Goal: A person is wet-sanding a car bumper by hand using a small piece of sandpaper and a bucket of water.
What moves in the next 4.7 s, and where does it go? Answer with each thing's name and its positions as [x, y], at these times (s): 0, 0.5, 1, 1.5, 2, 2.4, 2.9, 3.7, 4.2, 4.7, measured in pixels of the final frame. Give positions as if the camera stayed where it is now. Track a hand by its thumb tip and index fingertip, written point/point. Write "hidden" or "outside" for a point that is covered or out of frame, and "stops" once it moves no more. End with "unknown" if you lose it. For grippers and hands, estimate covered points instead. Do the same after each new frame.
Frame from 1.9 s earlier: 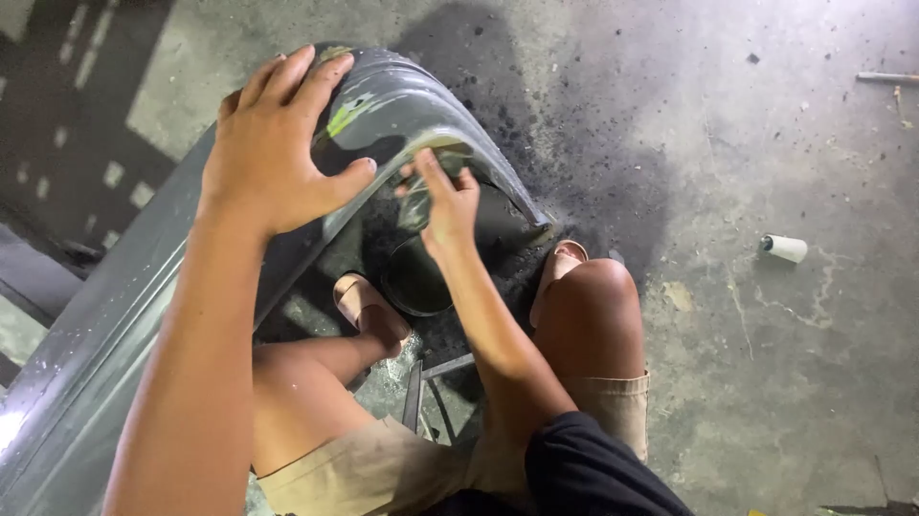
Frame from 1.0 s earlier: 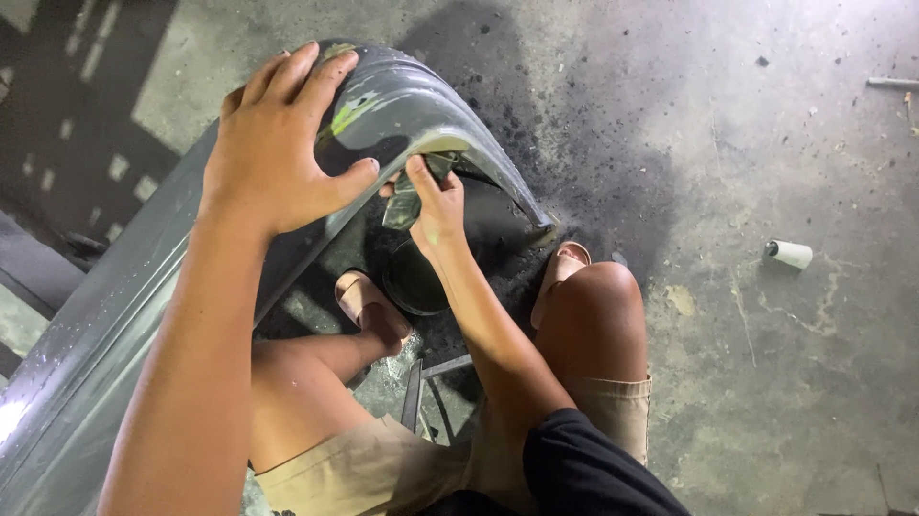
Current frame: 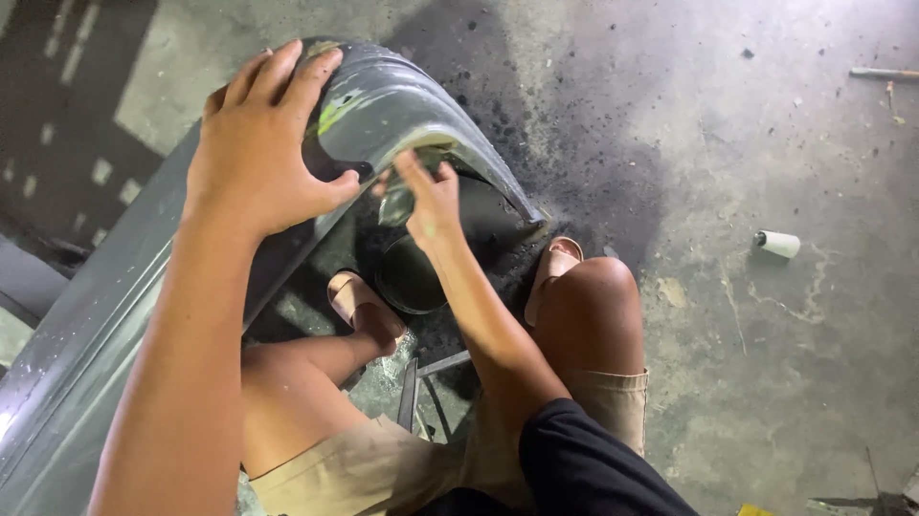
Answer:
dark folded sandpaper: [404, 189] [413, 185] [402, 197] [412, 192] [417, 186] [418, 188] [408, 197] [405, 204] [414, 191] [426, 182]
right hand: [404, 156]/[401, 154] [420, 151]/[416, 149] [394, 166]/[395, 165] [410, 158]/[410, 154] [415, 154]/[414, 155] [416, 155]/[416, 151] [404, 162]/[408, 160] [398, 166]/[401, 162] [423, 150]/[415, 156] [435, 146]/[426, 146]

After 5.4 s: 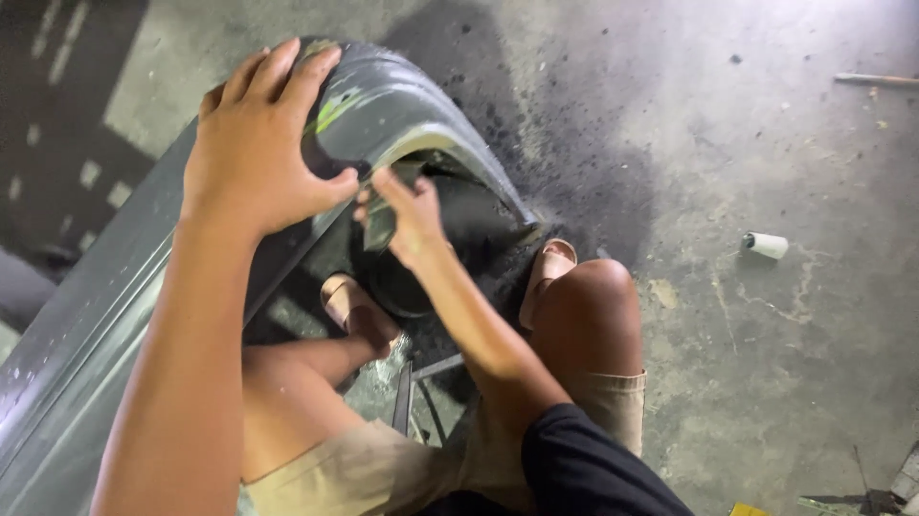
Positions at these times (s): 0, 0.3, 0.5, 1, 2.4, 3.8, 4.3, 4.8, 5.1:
dark folded sandpaper: [383, 211] [380, 215] [409, 192] [416, 188] [398, 199] [486, 220] [491, 219] [476, 205] [451, 197]
gray car bumper: [141, 272] [139, 274] [137, 280] [139, 275] [146, 264] [157, 289] [157, 292] [161, 289] [110, 311]
left hand: [340, 174]/[327, 52] [342, 175]/[326, 53] [339, 177]/[327, 60] [340, 175]/[327, 56] [340, 177]/[327, 56] [391, 125]/[310, 30] [371, 132]/[323, 40] [390, 127]/[317, 34] [337, 132]/[319, 57]
right hand: [382, 173]/[383, 175] [373, 182]/[367, 185] [418, 151]/[412, 156] [419, 152]/[414, 152] [401, 160]/[398, 159] [469, 200]/[474, 199] [475, 197]/[482, 195] [464, 179]/[477, 186] [442, 167]/[452, 178]

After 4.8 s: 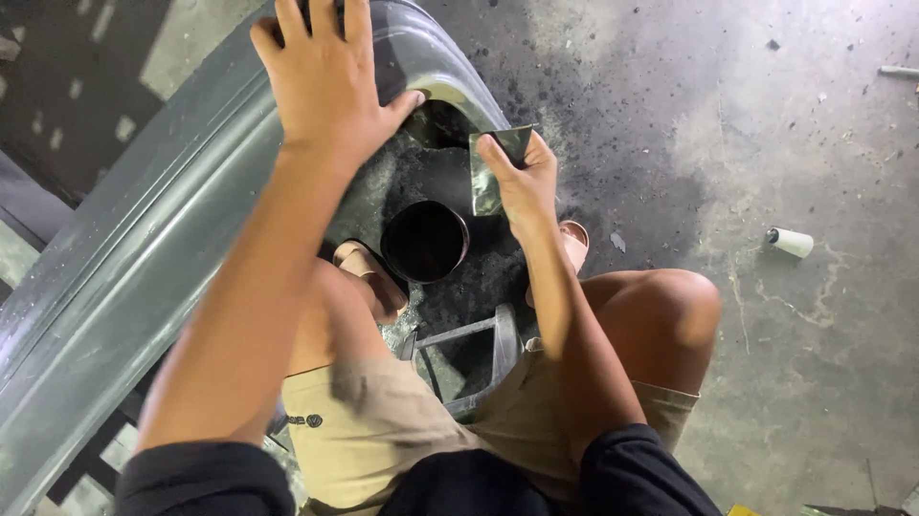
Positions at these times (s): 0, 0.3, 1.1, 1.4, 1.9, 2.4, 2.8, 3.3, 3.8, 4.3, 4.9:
dark folded sandpaper: [492, 169] [467, 156] [415, 133] [428, 121] [435, 119] [392, 188] [386, 165] [392, 159] [391, 161] [373, 170] [442, 184]
gray car bumper: [179, 226] [130, 239] [141, 228] [151, 224] [159, 204] [160, 203] [155, 208] [157, 214] [159, 216] [157, 219] [182, 225]
left hand: [410, 84]/outside [357, 79]/outside [370, 73]/outside [374, 76]/outside [376, 79]/outside [375, 74]/outside [369, 69]/outside [373, 65]/outside [377, 69]/outside [368, 71]/outside [397, 103]/outside
right hand: [482, 142]/[495, 150] [460, 124]/[470, 137] [421, 117]/[419, 107] [409, 106]/[413, 127] [431, 98]/[399, 117] [411, 150]/[385, 176] [393, 144]/[377, 140] [404, 138]/[375, 138] [396, 171]/[398, 153] [376, 161]/[364, 166] [448, 200]/[446, 200]

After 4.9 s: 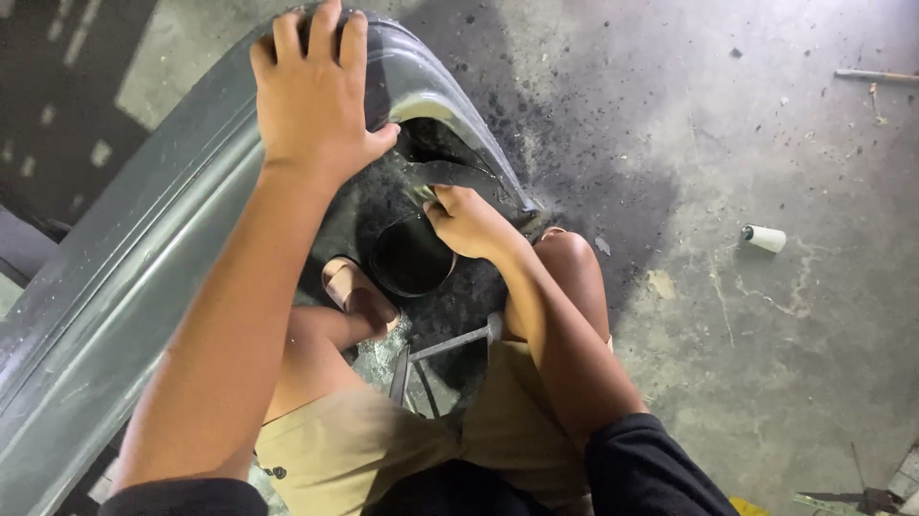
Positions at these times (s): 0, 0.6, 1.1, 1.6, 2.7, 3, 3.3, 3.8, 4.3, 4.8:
dark folded sandpaper: [428, 195] [440, 176] [436, 171] [453, 155] [417, 151] [418, 147] [419, 150] [411, 153] [402, 161] [398, 158]
gray car bumper: [165, 247] [177, 239] [186, 233] [168, 245] [170, 233] [167, 231] [165, 232] [164, 230] [167, 226] [163, 217]
left hand: [381, 117]/[349, 13] [395, 107]/[360, 4] [395, 98]/outside [384, 113]/[361, 29] [377, 112]/[357, 39] [375, 112]/[358, 39] [374, 113]/[364, 27] [373, 114]/[367, 22] [371, 118]/[365, 22] [367, 118]/[359, 15]
right hand: [435, 211]/[432, 211] [448, 174]/[435, 163] [442, 168]/[433, 159] [454, 115]/[447, 123] [432, 111]/[417, 126] [425, 113]/[409, 128] [413, 122]/[397, 135] [409, 124]/[394, 134] [399, 133]/[386, 144] [396, 129]/[385, 141]

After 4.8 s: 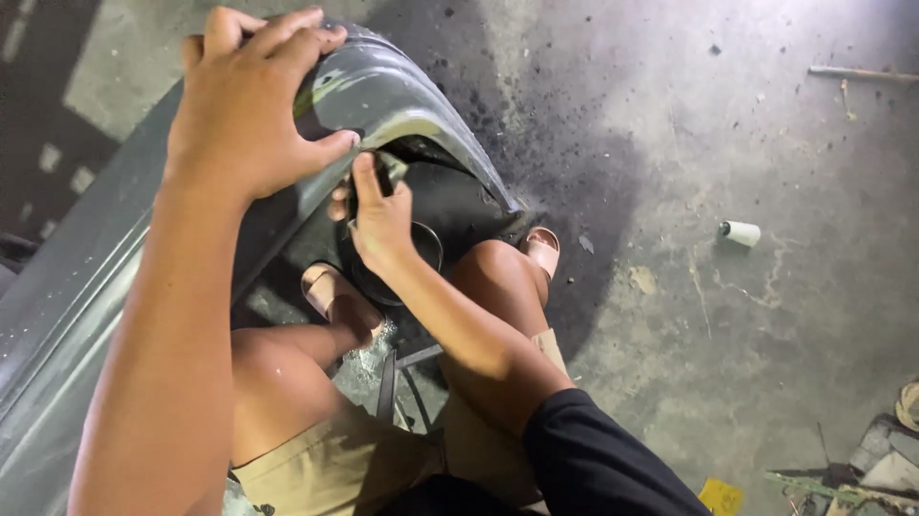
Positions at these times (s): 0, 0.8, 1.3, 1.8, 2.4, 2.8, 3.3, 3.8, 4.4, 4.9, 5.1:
dark folded sandpaper: [379, 178] [397, 166] [408, 161] [408, 163] [373, 189] [394, 177] [385, 180] [382, 180] [400, 163] [412, 157] [399, 170]
gray car bumper: [122, 262] [121, 262] [123, 268] [130, 286] [130, 290] [131, 295] [128, 286] [127, 284] [124, 278] stops
left hand: [344, 142]/[333, 35] [342, 142]/[336, 40] [350, 149]/[339, 46] [349, 135]/[335, 53] [345, 129]/[328, 50] [346, 129]/[331, 52] [349, 124]/[334, 47] stops
right hand: [376, 148]/[365, 160] [392, 141]/[381, 150] [393, 145]/[384, 155] [395, 143]/[385, 154] [366, 163]/[362, 172] [372, 160]/[364, 171] [374, 157]/[365, 166] [379, 152]/[370, 167] [385, 146]/[376, 155] [396, 138]/[387, 151] [394, 143]/[384, 156]

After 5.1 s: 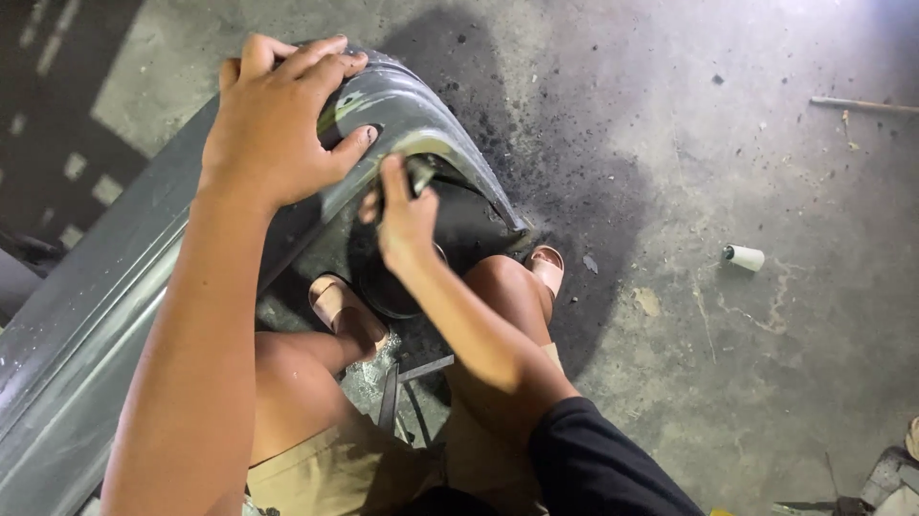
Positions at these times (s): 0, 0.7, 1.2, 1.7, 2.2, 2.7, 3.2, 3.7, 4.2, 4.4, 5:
dark folded sandpaper: [409, 179] [402, 173] [434, 172] [440, 175] [448, 173] [428, 173] [403, 172] [419, 169] [424, 161] [455, 174] [393, 175]
gray car bumper: [152, 274] [167, 250] [181, 242] stops
left hand: [367, 133]/[354, 62] [372, 132]/[365, 60] [379, 134]/[374, 63] [380, 134]/[376, 65] [382, 132]/[375, 62] [377, 109]/[377, 64] stops
right hand: [405, 153]/[395, 165] [393, 153]/[379, 174] [443, 141]/[419, 155] [445, 150]/[425, 159] [471, 141]/[445, 160] [432, 148]/[412, 175] [400, 150]/[394, 177] [420, 147]/[406, 172] [419, 136]/[409, 172] [490, 140]/[453, 165] [398, 151]/[387, 177]

